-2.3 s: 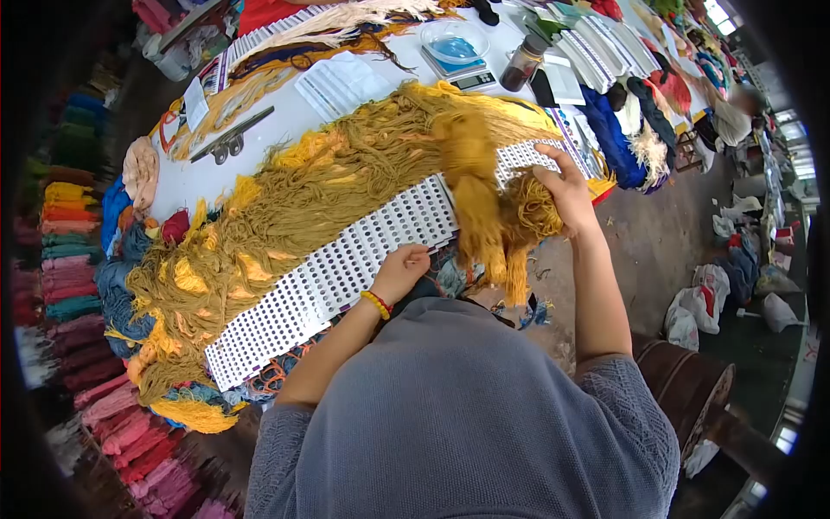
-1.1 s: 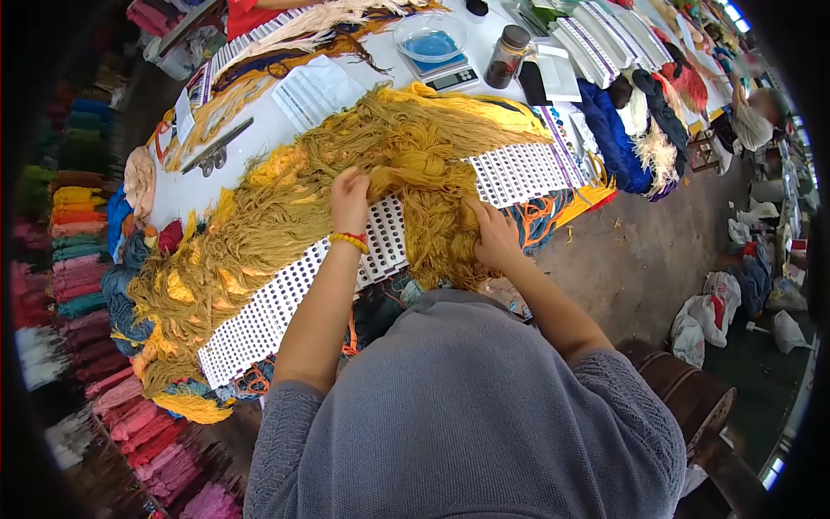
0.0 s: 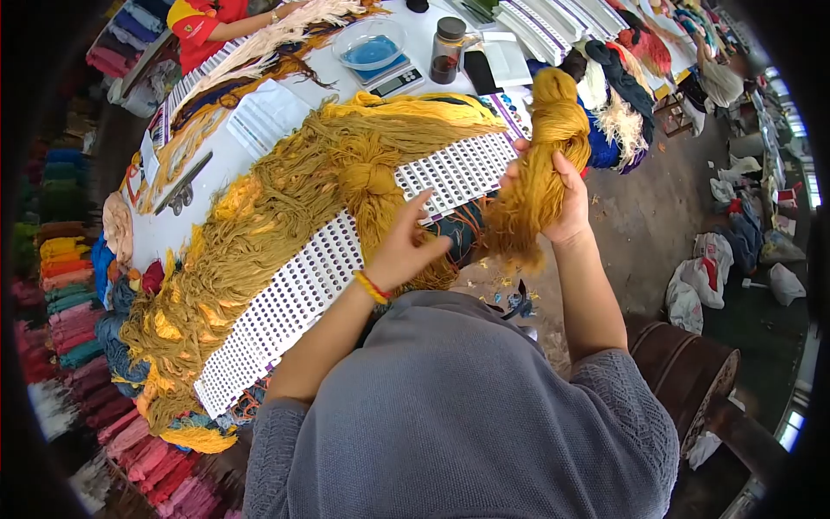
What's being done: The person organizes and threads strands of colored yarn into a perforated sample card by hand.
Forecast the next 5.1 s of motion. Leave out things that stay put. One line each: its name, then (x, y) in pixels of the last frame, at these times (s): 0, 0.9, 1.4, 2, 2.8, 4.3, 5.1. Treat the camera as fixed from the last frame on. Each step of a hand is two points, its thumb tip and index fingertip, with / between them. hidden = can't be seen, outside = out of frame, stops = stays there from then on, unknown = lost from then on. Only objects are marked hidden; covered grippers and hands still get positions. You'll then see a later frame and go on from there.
knotted mustard yarn skein: (545, 162) (132, 408) (136, 490) (162, 507) (136, 448) (156, 439) (156, 439)
large mustard yarn skein: (376, 208) (376, 208) (376, 208) (376, 208) (376, 208) (303, 294) (238, 326)
left hand: (449, 242)/(430, 196) (253, 331)/(232, 301) (158, 457)/(149, 427) (173, 506)/(168, 491) (171, 418)/(162, 420) (278, 334)/(258, 308) (182, 360)/(186, 342)
right hand: (560, 153)/(520, 146) (270, 350)/(246, 323) (185, 384)/(177, 379) (218, 419)/(215, 410) (268, 331)/(273, 323) (288, 323)/(266, 308) (238, 325)/(208, 316)

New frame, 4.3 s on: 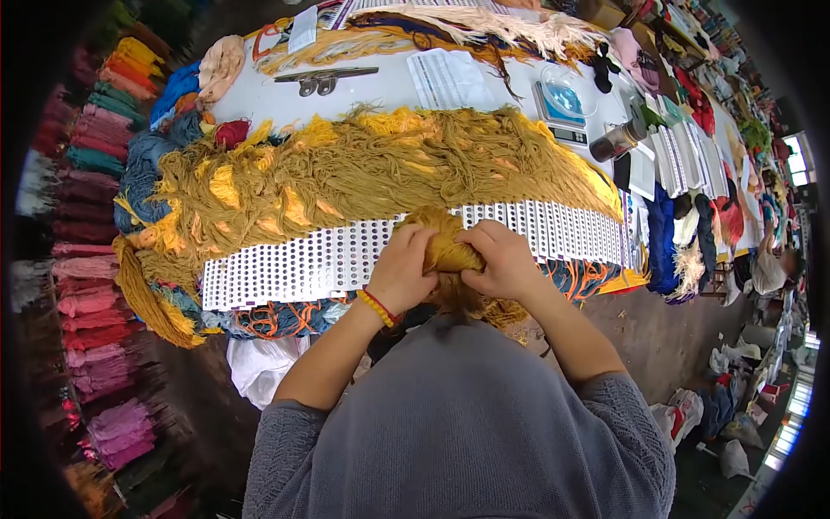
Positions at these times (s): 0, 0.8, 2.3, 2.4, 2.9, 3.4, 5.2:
large mustard yarn skein: (445, 249) (389, 235) (431, 205) (431, 219) (445, 215) (374, 245) hidden
left hand: (432, 270)/(433, 233) (356, 224)/(369, 208) (388, 234)/(384, 176) (363, 222)/(350, 174) (333, 239)/(319, 200) (381, 287)/(354, 187) unknown
right hand: (471, 266)/(467, 239) (444, 235)/(434, 203) (476, 204)/(440, 186) (514, 227)/(460, 210) (479, 232)/(444, 230) (445, 292)/(429, 241) unknown

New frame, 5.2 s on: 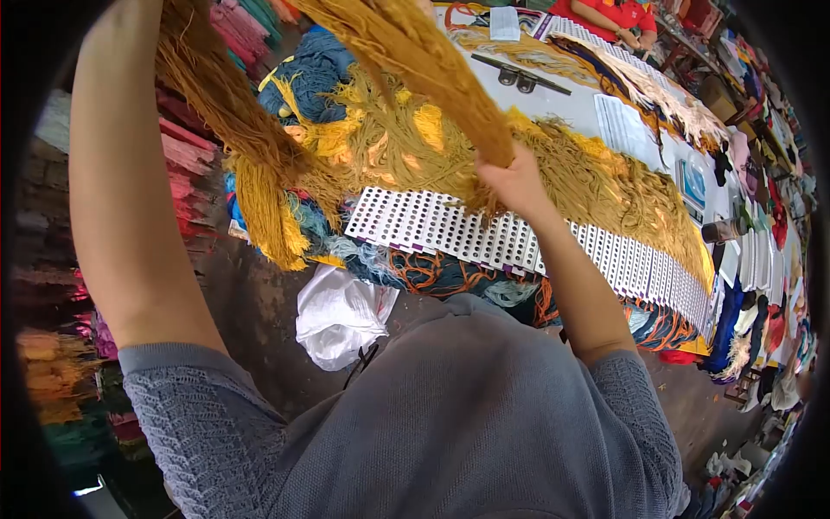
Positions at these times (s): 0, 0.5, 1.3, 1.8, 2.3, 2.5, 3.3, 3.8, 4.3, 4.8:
large mustard yarn skein: hidden hidden (246, 125) (313, 217) (315, 259) (338, 269) (368, 231) (379, 227) (348, 231) (338, 249)
thin bunch of mustard yarn strands: hidden hidden (492, 146) (550, 228) (483, 195) (483, 195) (493, 173) (594, 299) (685, 270) (754, 191)

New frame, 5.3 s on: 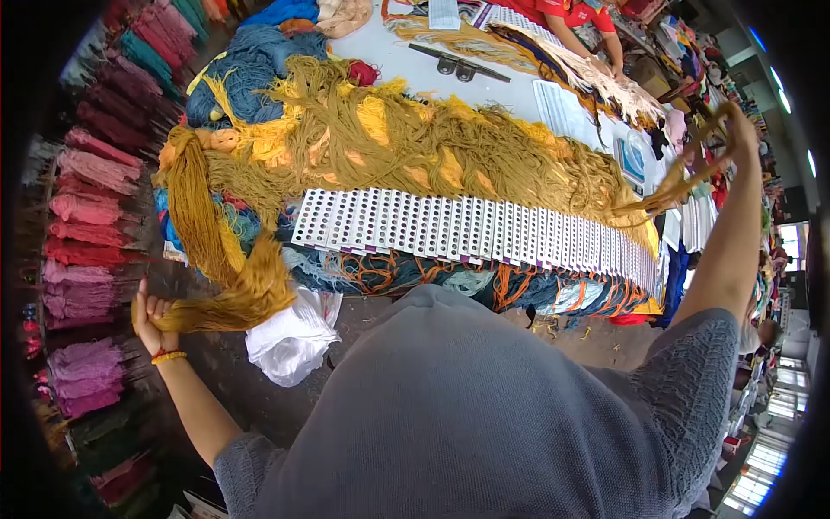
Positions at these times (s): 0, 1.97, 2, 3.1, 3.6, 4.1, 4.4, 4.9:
large mustard yarn skein: (244, 296) (252, 122) (254, 114) hidden hidden (194, 103) (144, 115) (151, 128)

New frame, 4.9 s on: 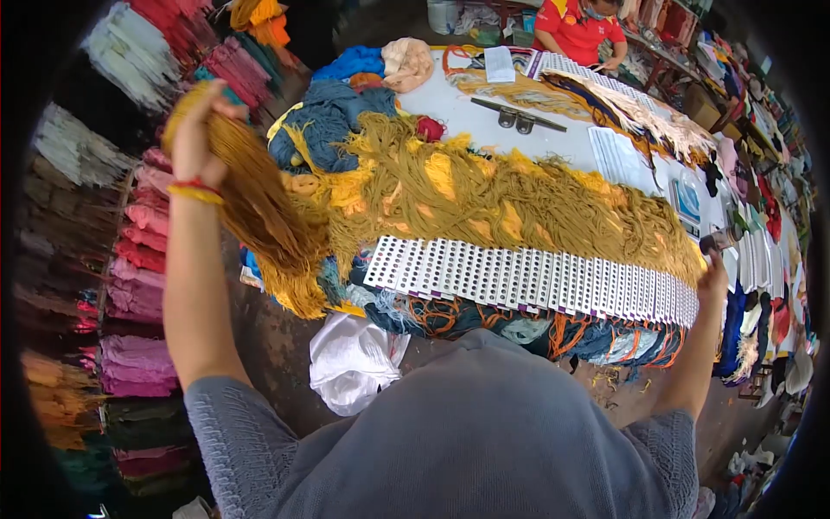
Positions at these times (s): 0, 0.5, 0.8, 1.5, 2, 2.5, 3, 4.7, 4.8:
large mustard yarn skein: (246, 175) (398, 199) (361, 168) (412, 140) (372, 228) (465, 244) (458, 252) (380, 251) (379, 251)
single mustard yarn strand: hidden hidden hidden hidden hidden hidden (519, 231) (542, 250) (543, 250)
left hand: (216, 88)/(224, 95) (415, 169)/(428, 160) (403, 27)/(418, 15) outside (349, 165)/(380, 166) (460, 191)/(500, 192) (445, 205)/(495, 208) (339, 203)/(365, 201) (330, 203)/(353, 201)
right hand: (713, 255)/(706, 253) (520, 137)/(506, 137) (367, 129)/(385, 69) (438, 96)/(449, 79) (597, 31)/(599, 50) (497, 196)/(497, 198) (529, 246)/(526, 237) (733, 238)/(728, 235) (751, 244)/(746, 242)

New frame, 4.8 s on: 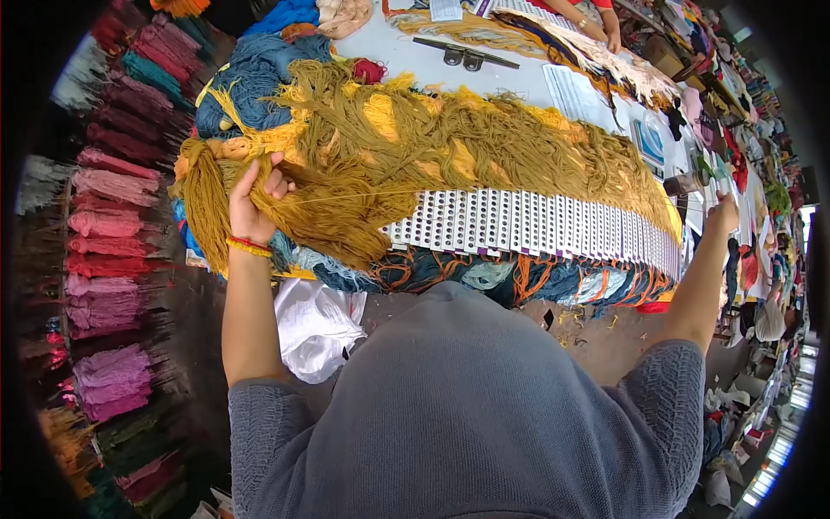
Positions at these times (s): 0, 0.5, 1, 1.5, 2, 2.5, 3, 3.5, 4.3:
large mustard yarn skein: (315, 208) (288, 216) (400, 179) (394, 191) (383, 218) (338, 179) (311, 206) (318, 190) (398, 213)
single mustard yarn strand: (499, 189) (494, 173) (483, 143) (452, 68) (412, 57) (366, 143) (473, 133) (462, 156) (443, 198)
left hand: (254, 162)/(281, 156) (218, 179)/(232, 174) (430, 165)/(456, 144) (427, 185)/(447, 162) (431, 249)/(434, 260) (386, 165)/(394, 163) (271, 156)/(279, 160) (287, 130)/(303, 119) (420, 190)/(451, 178)
right hand: (726, 192)/(721, 189) (775, 229)/(786, 242) (478, 47)/(447, 28) outside outside (372, 155)/(358, 158) (546, 137)/(551, 153) (684, 94)/(678, 90) (450, 206)/(446, 204)

